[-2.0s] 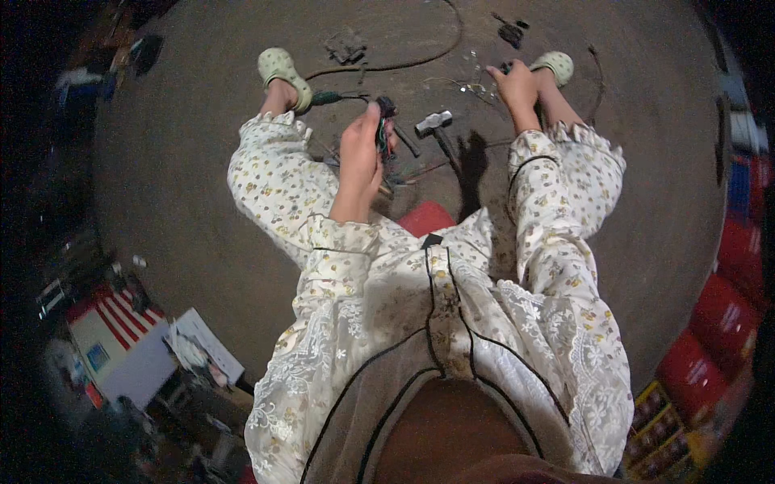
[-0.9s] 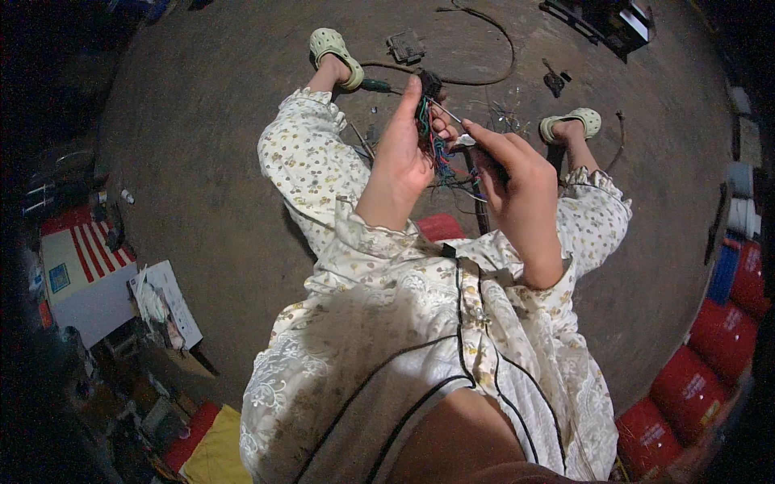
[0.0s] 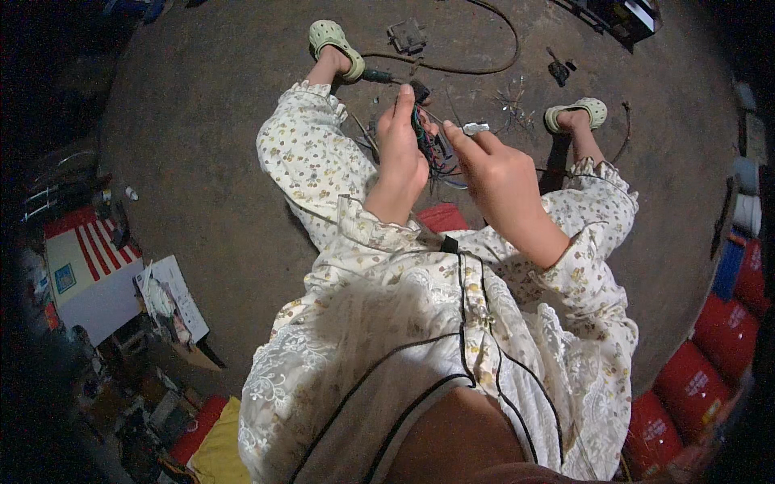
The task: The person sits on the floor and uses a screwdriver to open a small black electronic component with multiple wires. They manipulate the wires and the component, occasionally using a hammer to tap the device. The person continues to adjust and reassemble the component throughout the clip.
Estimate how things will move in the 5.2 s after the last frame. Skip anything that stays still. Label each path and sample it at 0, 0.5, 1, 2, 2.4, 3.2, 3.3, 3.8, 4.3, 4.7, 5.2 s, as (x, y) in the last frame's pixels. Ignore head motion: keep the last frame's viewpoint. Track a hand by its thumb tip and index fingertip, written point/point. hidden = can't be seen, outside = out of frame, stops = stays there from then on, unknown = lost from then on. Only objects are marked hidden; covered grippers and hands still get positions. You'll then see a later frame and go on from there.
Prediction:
black connector with multicolored wire bundle: (421, 117) (412, 118) (379, 63) (517, 116) (514, 129) (429, 137) (427, 134) (429, 105) stops
green-handled screwdriver: (446, 127) (438, 124) (484, 172) (575, 99) (595, 92) (568, 84) (559, 85) (559, 79) (480, 120) stops
left hand: (402, 88)/(416, 107) (392, 93)/(406, 103) (370, 52)/(382, 55) (522, 131)/(512, 108) (524, 139)/(511, 115) (440, 136)/(424, 130) (436, 134)/(422, 132) (424, 89)/(431, 103) (404, 68)/(435, 81) (405, 66)/(438, 81) (410, 67)/(445, 83)
right hand: (469, 162)/(455, 131) (451, 144)/(442, 126) (479, 185)/(476, 170) (559, 100)/(559, 100) (581, 85)/(576, 89) (560, 80)/(563, 89) (545, 81)/(549, 93) (548, 75)/(552, 84) (487, 138)/(489, 119) (485, 145)/(486, 120) (487, 150)/(485, 124)

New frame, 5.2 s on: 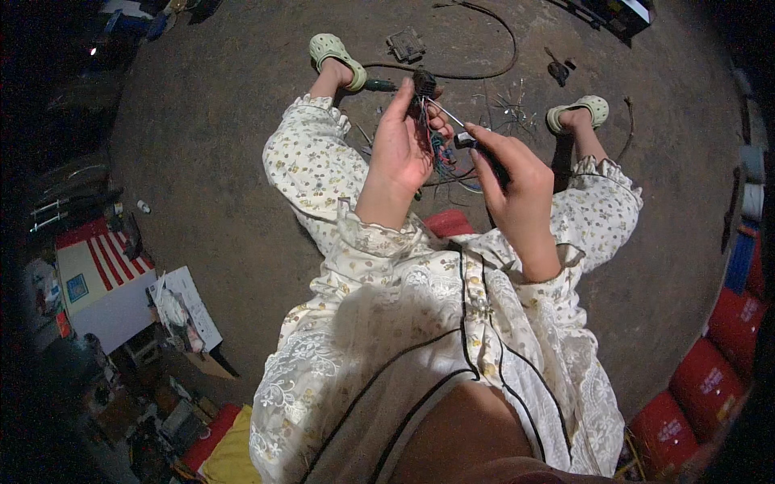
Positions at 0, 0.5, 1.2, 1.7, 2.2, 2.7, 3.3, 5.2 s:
black connector with multicolored wire bundle: (424, 111) (422, 114) (403, 109) (402, 108) (378, 54) (471, 96) (430, 132) (433, 102)
green-handled screwdriver: (470, 133) (462, 134) (444, 131) (435, 123) (506, 176) (517, 109) (671, 118) (486, 125)
thin pale wire: hidden hidden hidden hidden hidden (475, 99) (540, 105) hidden
left hand: (404, 80)/(438, 94) (403, 85)/(432, 98) (383, 82)/(397, 92) (381, 82)/(398, 87) (383, 51)/(379, 52) (460, 111)/(469, 74) (440, 138)/(428, 126) (413, 72)/(442, 90)
right hand: (479, 156)/(476, 132) (475, 161)/(471, 135) (446, 145)/(443, 123) (437, 141)/(434, 117) (493, 173)/(499, 164) (482, 106)/(493, 94) (664, 106)/(657, 105) (491, 146)/(492, 121)

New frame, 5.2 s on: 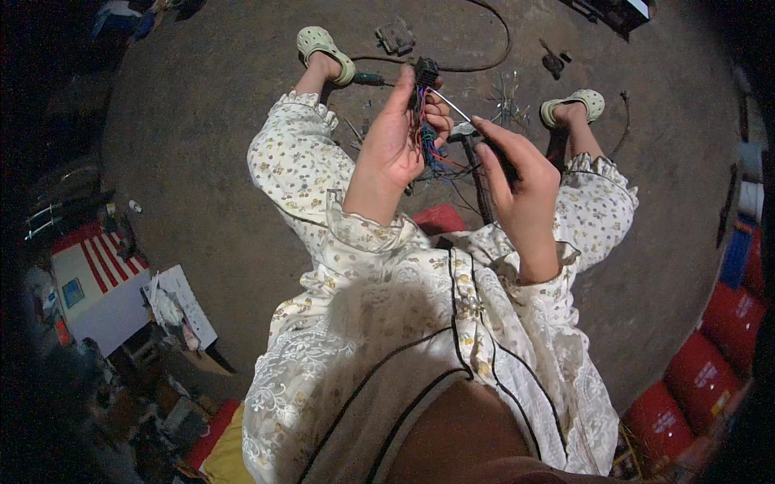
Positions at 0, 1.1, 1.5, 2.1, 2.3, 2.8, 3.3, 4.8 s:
black connector with multicolored wire bundle: (423, 102) (411, 91) (447, 78) (481, 80) (486, 81) (378, 96) (425, 87) (386, 71)
green-handled screwdriver: (478, 127) (452, 111) (469, 126) (553, 98) (533, 98) (659, 99) (709, 119) (578, 73)
thin red wire: hidden hidden hidden hidden (492, 81) (519, 71) (569, 72) hidden
left hand: (401, 70)/(432, 88) (395, 65)/(405, 74) (441, 66)/(437, 66) (461, 100)/(472, 57) (468, 102)/(482, 60) (386, 103)/(374, 88) (431, 96)/(422, 79) (358, 50)/(383, 54)
right hand: (484, 149)/(485, 123) (448, 139)/(449, 113) (461, 140)/(461, 113) (500, 97)/(521, 77) (496, 93)/(511, 84) (642, 87)/(636, 84) (701, 102)/(697, 102) (570, 70)/(577, 71)

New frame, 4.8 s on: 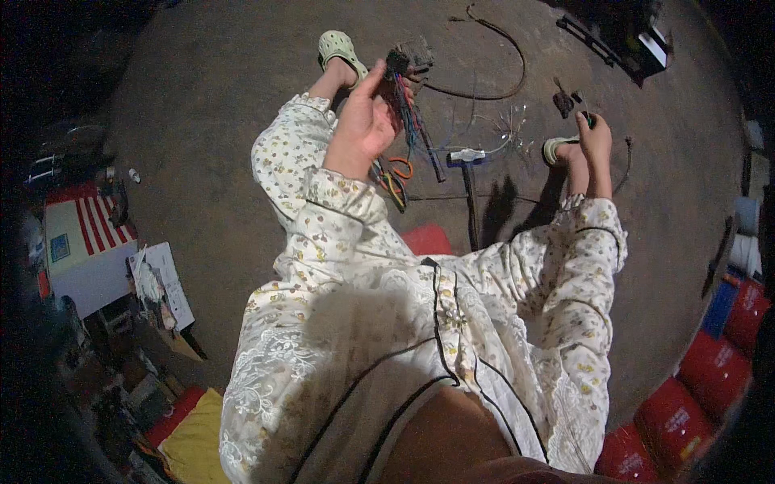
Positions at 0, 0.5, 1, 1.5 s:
black connector with multicolored wire bundle: (401, 90) (418, 99) (422, 108) (421, 109)
green-handled screwdriver: (586, 115) (489, 137) (462, 144) (463, 147)
left hand: (377, 64)/(400, 72) (391, 68)/(423, 86) (394, 77)/(425, 91) (395, 76)/(429, 89)
right hand: (578, 112)/(585, 113) (490, 154)/(498, 133) (466, 169)/(472, 144) (469, 170)/(472, 145)

